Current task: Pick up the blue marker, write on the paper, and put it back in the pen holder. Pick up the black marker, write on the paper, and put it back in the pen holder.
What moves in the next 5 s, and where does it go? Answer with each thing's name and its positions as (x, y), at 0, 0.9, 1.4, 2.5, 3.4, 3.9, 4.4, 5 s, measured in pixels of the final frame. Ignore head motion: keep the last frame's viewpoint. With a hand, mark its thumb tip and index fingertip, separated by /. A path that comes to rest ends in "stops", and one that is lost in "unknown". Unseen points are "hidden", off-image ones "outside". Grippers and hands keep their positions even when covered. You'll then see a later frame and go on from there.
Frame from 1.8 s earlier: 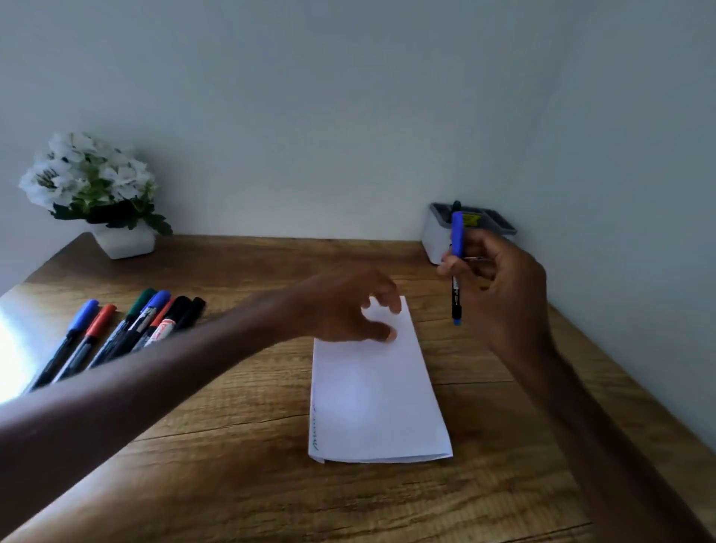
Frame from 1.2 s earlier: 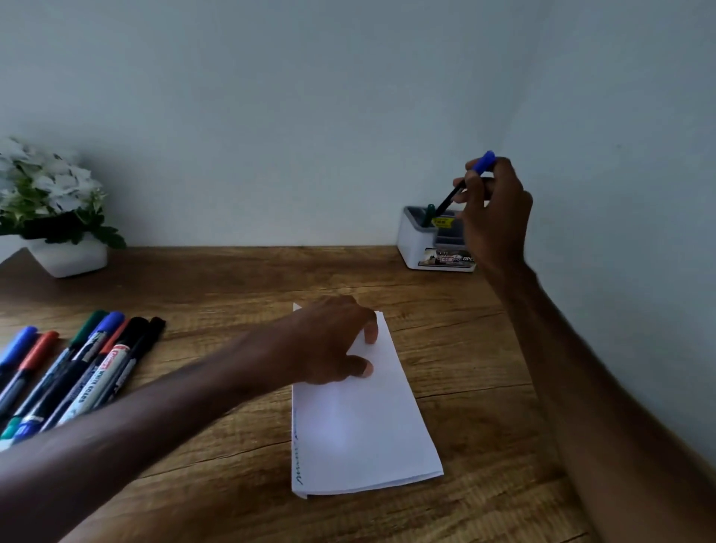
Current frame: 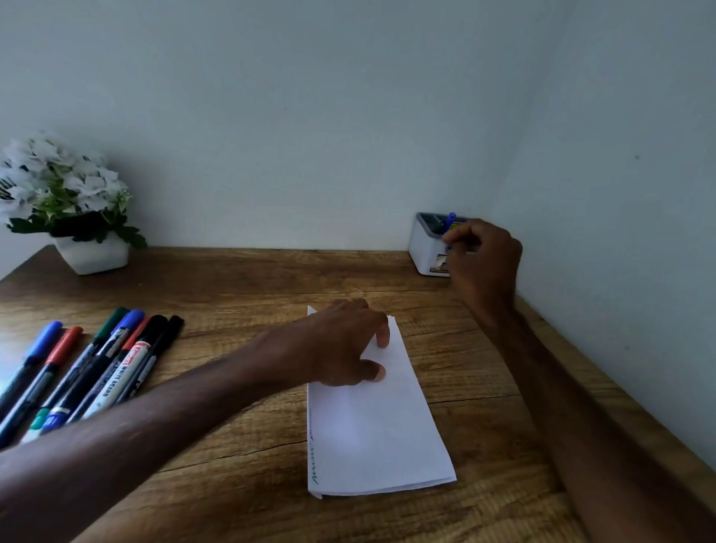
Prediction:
black marker: (153, 356) (144, 368) (139, 374) (255, 369) (301, 322) (306, 377) (337, 365) (324, 376)
slim black marker cap: (171, 329) (187, 338) (196, 343) (254, 349) (240, 324) (251, 333) (253, 376) (259, 395)
left hand: (384, 367)/(390, 336) (192, 341)/(175, 321) (193, 347)/(174, 343) (263, 355)/(270, 337) (232, 331)/(235, 342) (233, 324)/(249, 361) (297, 404)/(285, 348) (312, 445)/(308, 357)
right hand: (460, 241)/(449, 233) (269, 352)/(246, 364) (265, 352)/(245, 365) (278, 352)/(258, 339) (337, 281)/(316, 293) (317, 354)/(314, 335) (326, 350)/(312, 343) (321, 379)/(316, 381)

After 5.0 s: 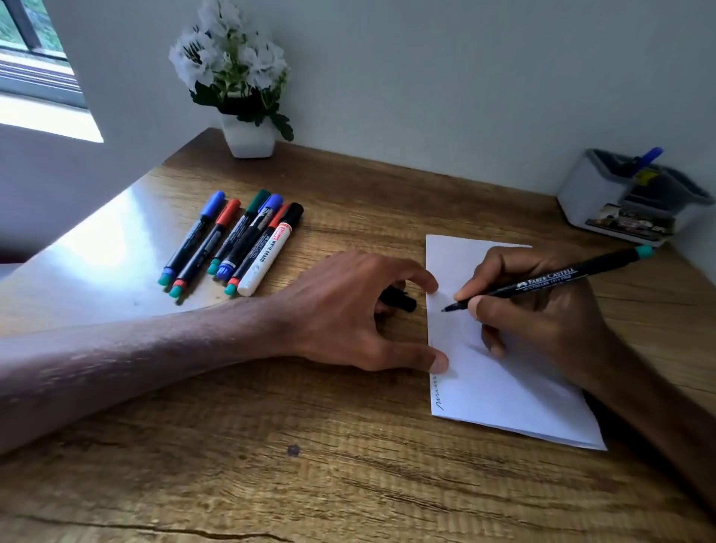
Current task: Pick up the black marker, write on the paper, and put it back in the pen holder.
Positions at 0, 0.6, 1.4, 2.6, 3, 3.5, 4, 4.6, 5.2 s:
black marker: (550, 279) (517, 282) (510, 282) (510, 271) (530, 262) (550, 244) (548, 241) (520, 250) (497, 269)
slim black marker cap: (399, 299) (393, 304) (391, 306) (391, 307) (392, 307) (403, 256) (396, 243) (408, 257) (425, 270)
left hand: (455, 360)/(451, 276) (461, 365)/(456, 280) (465, 365)/(461, 280) (461, 365)/(458, 281) (457, 367)/(458, 284) (398, 236)/(422, 264) (384, 236)/(419, 260) (401, 247)/(429, 269) (416, 267)/(437, 275)
right hand: (467, 300)/(461, 301) (449, 315)/(445, 319) (445, 311)/(438, 313) (443, 293)/(442, 301) (462, 281)/(455, 290) (478, 251)/(472, 246) (517, 229)/(483, 232) (479, 253)/(477, 247) (446, 287)/(454, 269)

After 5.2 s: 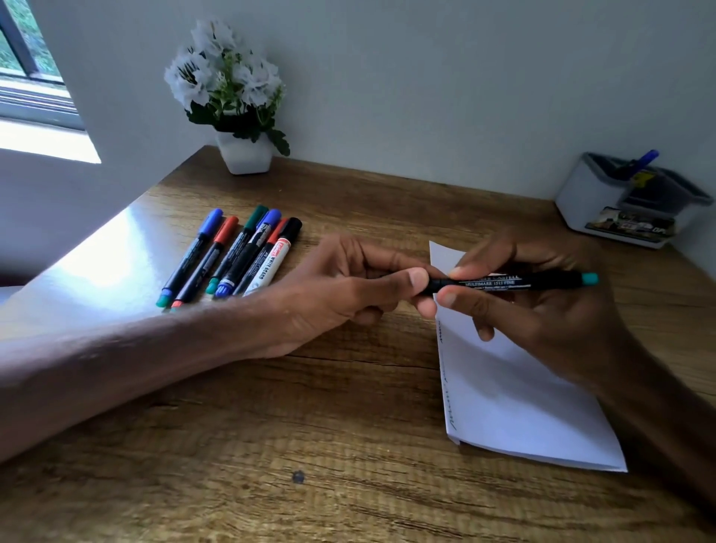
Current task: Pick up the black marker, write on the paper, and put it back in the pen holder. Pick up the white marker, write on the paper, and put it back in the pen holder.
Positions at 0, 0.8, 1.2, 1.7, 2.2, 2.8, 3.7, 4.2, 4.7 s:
black marker: (500, 282) (587, 208) (648, 203) outside (638, 131) (637, 139) (634, 155) stops
slim black marker cap: (426, 286) (521, 185) (661, 155) outside (652, 106) (646, 121) (635, 152) stops
white marker: (272, 260) (272, 260) (272, 260) (272, 260) (272, 260) (272, 260) (301, 258) (316, 257) (350, 326)
thick black marker cap: (291, 230) (291, 230) (291, 230) (291, 230) (291, 230) (291, 230) (314, 243) (327, 251) (374, 260)
left hand: (417, 281)/(438, 288) (552, 198)/(542, 191) (537, 279)/(540, 244) (520, 295)/(519, 262) (521, 293)/(521, 262) (519, 292)/(520, 262) (333, 250)/(308, 208) (333, 251)/(309, 240) (383, 259)/(352, 291)
right hand: (449, 300)/(456, 282) (550, 213)/(545, 187) (627, 205)/(670, 150) outside (644, 111)/(644, 93) (683, 112)/(661, 106) (431, 284)/(416, 281) (429, 296)/(412, 292) (441, 274)/(423, 270)

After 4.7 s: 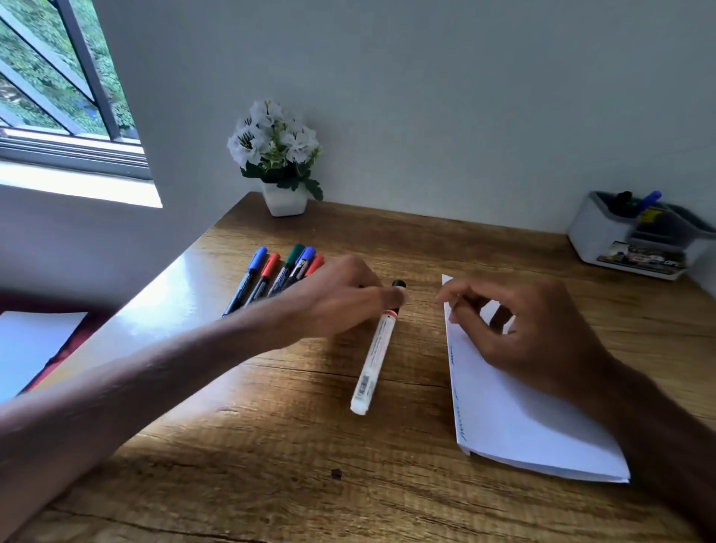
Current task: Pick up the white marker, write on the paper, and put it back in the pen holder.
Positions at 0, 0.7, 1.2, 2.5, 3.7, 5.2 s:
white marker: (377, 349) (478, 308) (492, 320) (500, 331) (535, 273) (503, 307)
thick black marker cap: (397, 291) (432, 293) (446, 313) (439, 323) (413, 289) (422, 298)
left hand: (405, 290)/(378, 318) (423, 301)/(427, 288) (438, 326)/(434, 313) (444, 333)/(436, 327) (453, 339)/(441, 302) (463, 413)/(436, 305)
right hand: (456, 304)/(440, 301) (458, 311)/(440, 293) (450, 323)/(435, 311) (449, 330)/(442, 322) (500, 270)/(471, 267) (456, 342)/(456, 341)

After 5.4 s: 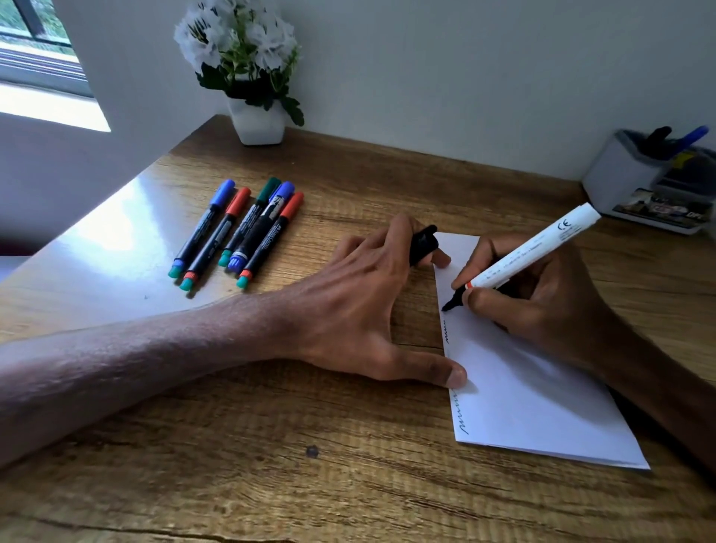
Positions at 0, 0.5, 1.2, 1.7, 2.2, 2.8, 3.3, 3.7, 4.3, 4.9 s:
white marker: (522, 257) (522, 252) (519, 245) (530, 235) (571, 212) (571, 217) (524, 234) (512, 250) (590, 186) outside
thick black marker cap: (422, 244) (423, 245) (422, 245) (422, 244) (416, 219) (423, 236) (418, 248) (407, 266) (532, 163) outside
left hand: (466, 382)/(439, 253) (469, 381)/(440, 251) (465, 380)/(437, 254) (463, 382)/(440, 254) (454, 246)/(431, 235) (436, 248)/(442, 237) (436, 262)/(449, 237) (444, 280)/(446, 285) (531, 168)/(535, 161) (546, 253)/(536, 234)
right hand: (459, 295)/(456, 293) (459, 287)/(456, 286) (458, 276)/(454, 275) (459, 261)/(466, 265) (496, 229)/(501, 215) (529, 219)/(501, 218) (485, 241)/(483, 235) (480, 262)/(474, 249) (576, 196)/(577, 174) outside

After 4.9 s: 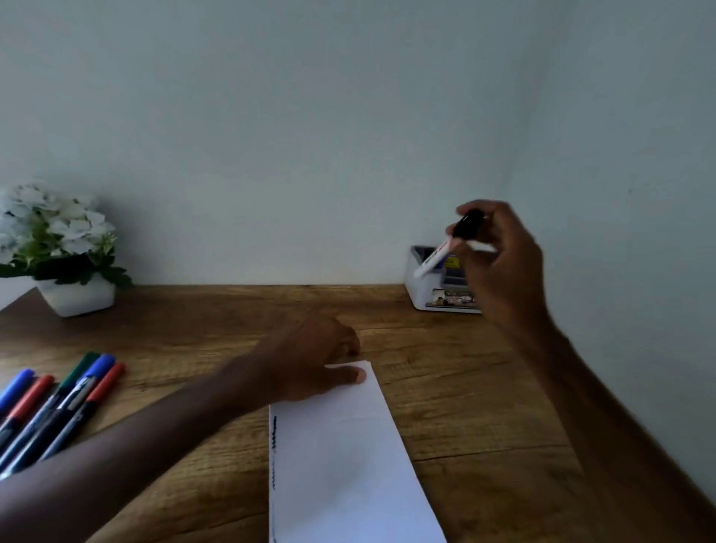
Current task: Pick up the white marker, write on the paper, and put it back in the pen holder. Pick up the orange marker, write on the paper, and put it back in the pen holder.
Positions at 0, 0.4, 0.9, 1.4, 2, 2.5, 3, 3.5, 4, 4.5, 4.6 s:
white marker: (445, 249) (447, 224) (425, 255) stops
thick black marker cap: (469, 225) (462, 202) (427, 251) stops
orange-capped marker: (78, 418) (78, 418) (78, 418) (78, 418) (88, 404) (259, 369) (250, 382) (261, 413) (265, 439) (370, 372) (371, 378)
bunch of colored markers: (38, 414) (38, 414) (38, 414) (38, 414) (26, 421) (214, 389) (183, 398) stops
left hand: (366, 367)/(362, 347) (365, 366)/(364, 349) (365, 367)/(362, 350) (329, 350)/(332, 354) (113, 394)/(93, 350) (268, 373)/(271, 326) (264, 404)/(230, 370) (275, 411)/(260, 392) (290, 399)/(292, 401) (299, 428)/(313, 398) (293, 425)/(300, 383)
right hand: (458, 242)/(461, 213) (461, 205)/(453, 195) (464, 236)/(449, 220) (359, 364)/(340, 379) (285, 439)/(268, 453) (322, 417)/(299, 430) (329, 405)/(311, 407) (325, 409)/(308, 413) (322, 373)/(317, 379) (360, 318)/(335, 324) (345, 331)/(322, 341)

